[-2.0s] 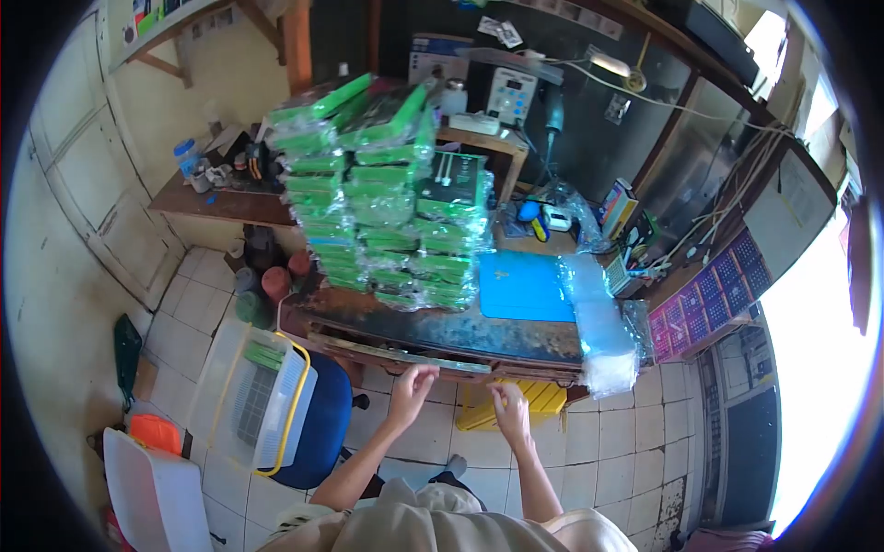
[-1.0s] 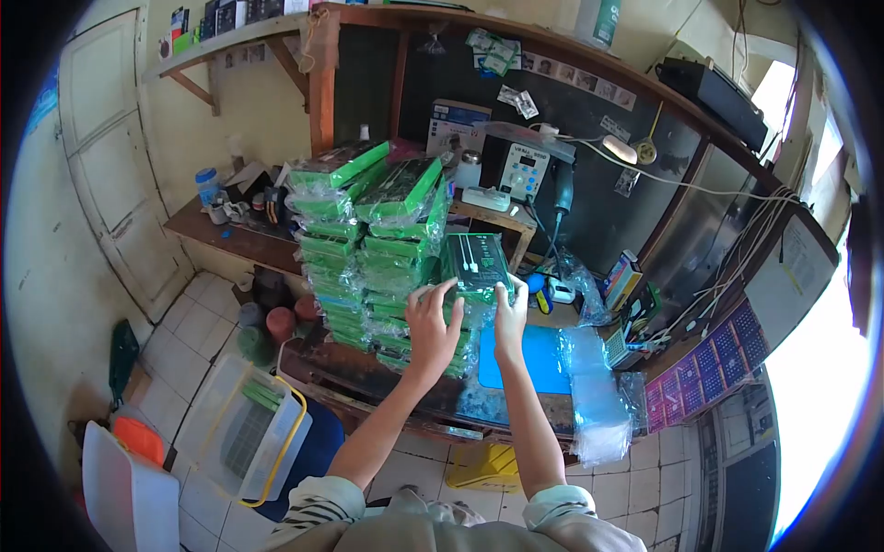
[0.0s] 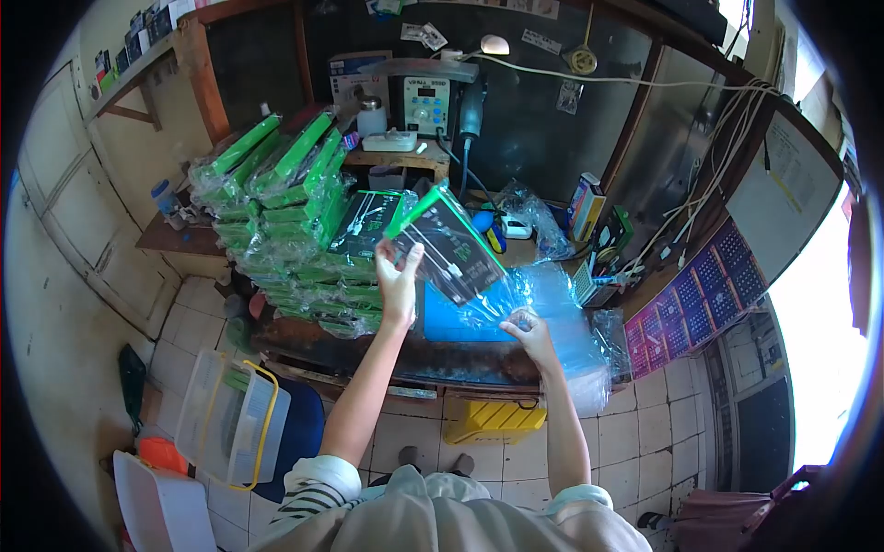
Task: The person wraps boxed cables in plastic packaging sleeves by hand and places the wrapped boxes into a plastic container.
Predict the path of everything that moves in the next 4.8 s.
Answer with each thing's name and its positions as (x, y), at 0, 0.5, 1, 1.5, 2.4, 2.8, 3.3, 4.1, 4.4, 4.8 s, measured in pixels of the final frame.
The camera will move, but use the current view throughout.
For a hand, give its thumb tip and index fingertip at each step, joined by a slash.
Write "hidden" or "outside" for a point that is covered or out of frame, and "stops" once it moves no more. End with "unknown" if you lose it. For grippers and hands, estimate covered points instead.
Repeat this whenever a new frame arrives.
green and black cable box: (447, 248) (435, 251) (474, 289) (486, 290) (489, 300) (492, 303) (508, 303) (493, 317) stops
crinkled clear plastic wrap: (466, 269) (473, 272) (467, 285) (471, 281) (476, 295) (478, 296) (440, 269) (492, 276) (518, 287) (545, 287)
left hand: (419, 247)/(398, 238) (408, 261)/(372, 251) (426, 275)/(421, 278) (427, 266)/(429, 265) (444, 288)/(441, 274) (450, 283)/(442, 269) (420, 265)/(411, 258) (438, 273)/(427, 268) (504, 308)/(504, 287) (534, 294)/(529, 264)
right hand: (502, 327)/(505, 326) (533, 310)/(532, 300) (526, 318)/(519, 309) (516, 318)/(524, 299) (528, 311)/(526, 304) (535, 314)/(531, 303) (539, 313)/(538, 314) (536, 295)/(553, 282) (509, 301)/(529, 275) (549, 306)/(554, 291)

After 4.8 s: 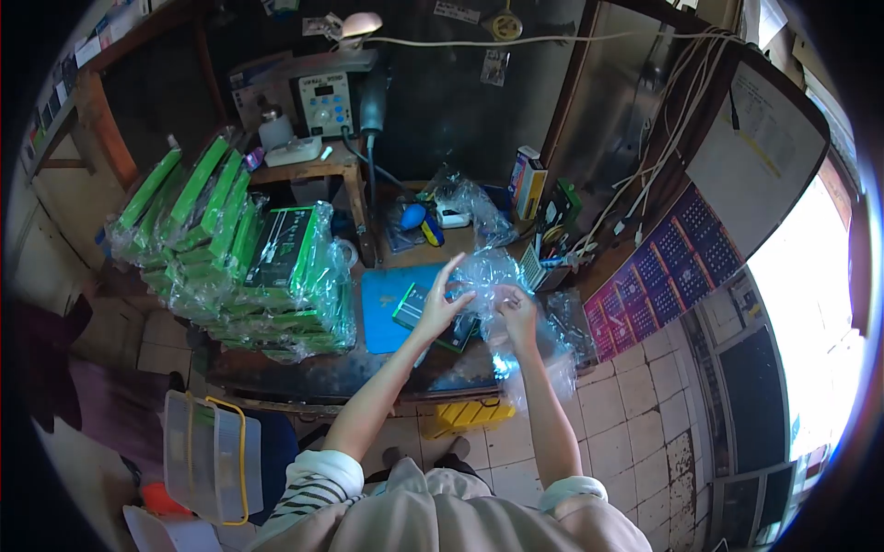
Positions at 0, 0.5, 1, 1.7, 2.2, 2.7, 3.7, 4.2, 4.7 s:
crinkled clear plastic wrap: (486, 282) (498, 278) (494, 269) (465, 216) (460, 215) (462, 216) (461, 207) stops
flat clear plastic sleeve: hidden hidden hidden hidden hidden hidden (511, 321) (521, 328) (485, 290)
left hand: (472, 293)/(462, 261) (486, 268)/(492, 259) (485, 248)/(491, 233) (460, 209)/(458, 200) (463, 213)/(457, 208) (462, 217)/(471, 208) (511, 333)/(515, 319) (505, 300)/(496, 290) (471, 313)/(471, 306)
right hand: (492, 303)/(496, 285) (519, 282)/(522, 268) (515, 260)/(523, 252) (473, 218)/(477, 204) (462, 213)/(467, 200) (477, 222)/(468, 197) (521, 344)/(530, 335) (543, 304)/(543, 306) (502, 263)/(505, 261)

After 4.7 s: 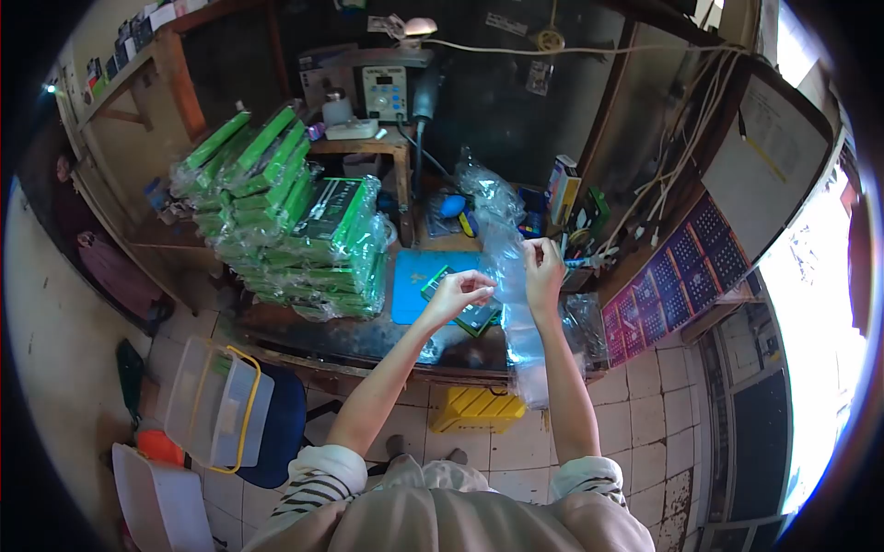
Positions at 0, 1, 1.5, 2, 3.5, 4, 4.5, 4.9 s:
green and black cable box: (461, 302) (461, 302) (461, 302) (461, 302) (457, 299) (457, 301) (508, 233) (478, 243)
flat clear plastic sleeve: (507, 269) (439, 311) (439, 295) (429, 287) (411, 329) (421, 319) stops
left hand: (491, 289)/(492, 284) (413, 315)/(427, 295) (397, 337)/(412, 318) (423, 235)/(417, 215) (405, 266)/(402, 258) (417, 273)/(415, 265) (420, 278)/(420, 271) (425, 278)/(423, 269)
right hand: (524, 246)/(527, 245) (477, 286)/(461, 289) (467, 239)/(480, 229) (456, 270)/(466, 250) (466, 304)/(480, 275) (468, 320)/(484, 283) (527, 243)/(541, 232) (504, 236)/(515, 218)

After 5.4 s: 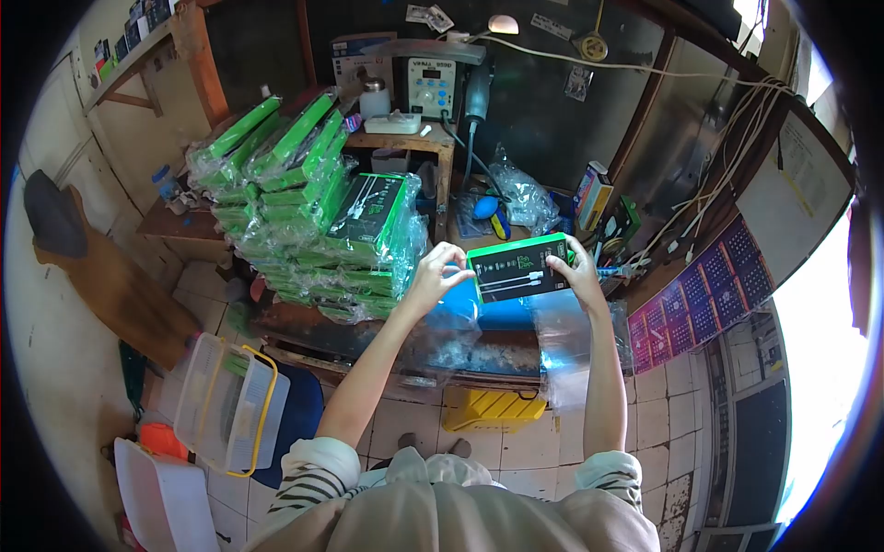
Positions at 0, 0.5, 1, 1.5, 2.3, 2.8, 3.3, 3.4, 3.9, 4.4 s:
green and black cable box: (519, 269) (515, 273) (506, 268) (515, 254) (531, 253) (532, 249) (528, 254) (524, 250) (523, 253) (511, 255)
flat clear plastic sleeve: (445, 330) (442, 331) (443, 332) (455, 332) (481, 328) (477, 326) (473, 325) (473, 325) (478, 325) (481, 325)
left hand: (473, 274)/(464, 265) (469, 277)/(458, 272) (465, 267)/(454, 268) (468, 273)/(458, 273) (471, 287)/(464, 285) (472, 270)/(466, 271) (469, 263)/(466, 265) (469, 264)/(466, 260) (466, 265)/(449, 257) (465, 282)/(452, 264)
right hand: (549, 257)/(553, 239) (539, 257)/(542, 235) (526, 275)/(548, 267) (495, 288)/(502, 277) (505, 289)/(518, 270) (507, 285)/(512, 269) (510, 288)/(512, 276) (509, 289)/(511, 278) (511, 291)/(517, 273) (509, 290)/(518, 274)

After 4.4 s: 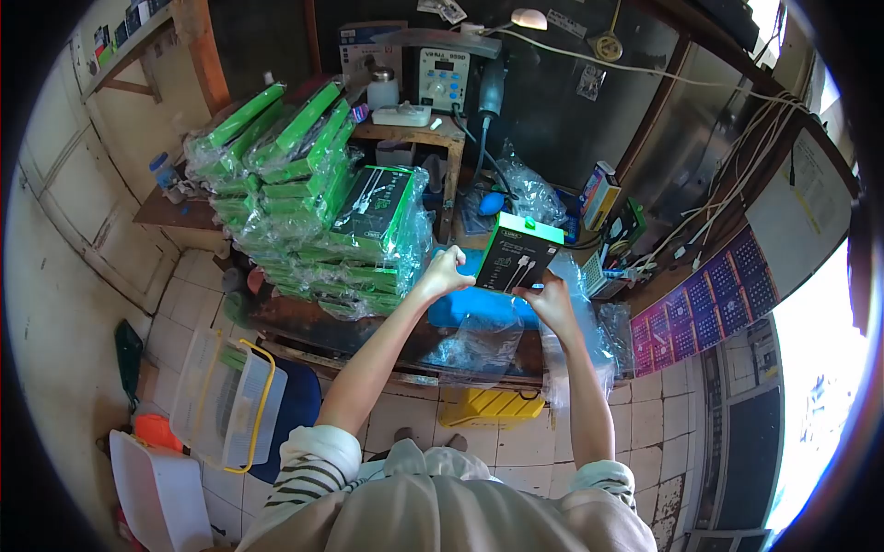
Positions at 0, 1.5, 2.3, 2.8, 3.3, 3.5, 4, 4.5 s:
green and black cable box: (519, 255) (530, 257) (521, 238) (521, 237) (527, 244) (532, 242) (514, 267) (511, 267)
flat clear plastic sleeve: (486, 326) (490, 329) (494, 325) (494, 325) (494, 329) (496, 330) (495, 333) (507, 318)
left hand: (471, 281)/(458, 262) (482, 274)/(478, 279) (500, 279)/(495, 225) (499, 281)/(485, 196) (499, 281)/(493, 203) (492, 286)/(486, 213) (490, 287)/(495, 213) (496, 262)/(495, 225)
right hand: (517, 291)/(526, 274) (525, 295)/(535, 274) (521, 293)/(539, 256) (525, 287)/(562, 232) (530, 289)/(577, 225) (535, 288)/(582, 223) (535, 289)/(556, 229) (532, 272)/(552, 225)

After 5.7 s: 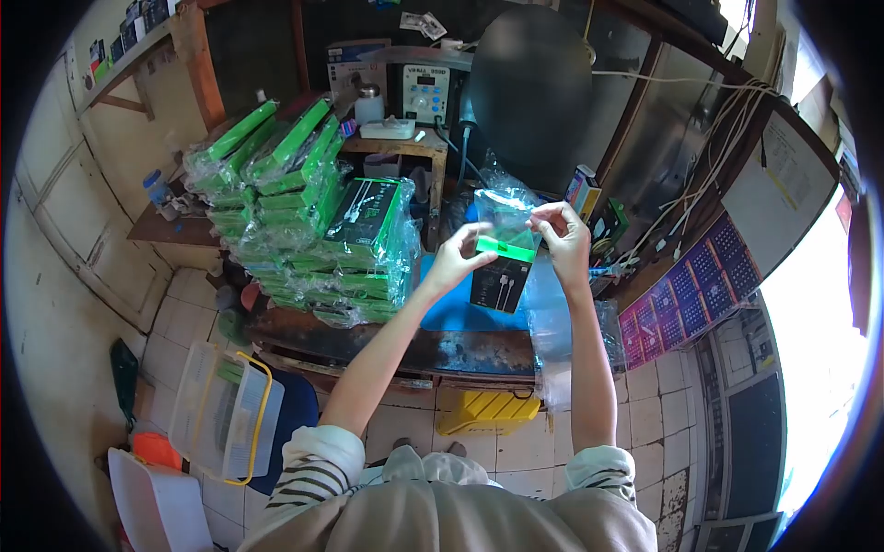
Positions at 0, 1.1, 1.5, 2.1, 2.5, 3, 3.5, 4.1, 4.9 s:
green and black cable box: (501, 273) (486, 309) (484, 299) (473, 302) (475, 300) (471, 303) (449, 300) (244, 389) (212, 381)
flat clear plastic sleeve: (506, 248) (507, 265) (497, 257) (483, 268) (477, 285) (472, 295) (448, 296) (242, 387) (212, 381)
left hand: (495, 255)/(487, 224) (488, 256)/(488, 263) (478, 248)/(476, 250) (458, 257)/(452, 251) (468, 277)/(464, 255) (462, 315)/(451, 285) (449, 335)/(426, 301) (257, 431)/(243, 413) (210, 383)/(201, 377)
right hand: (538, 220)/(537, 215) (527, 260)/(526, 262) (525, 247)/(520, 259) (515, 257)/(524, 256) (486, 300)/(493, 275) (481, 319)/(490, 299) (467, 326)/(470, 315) (273, 419)/(276, 398) (232, 392)/(227, 378)

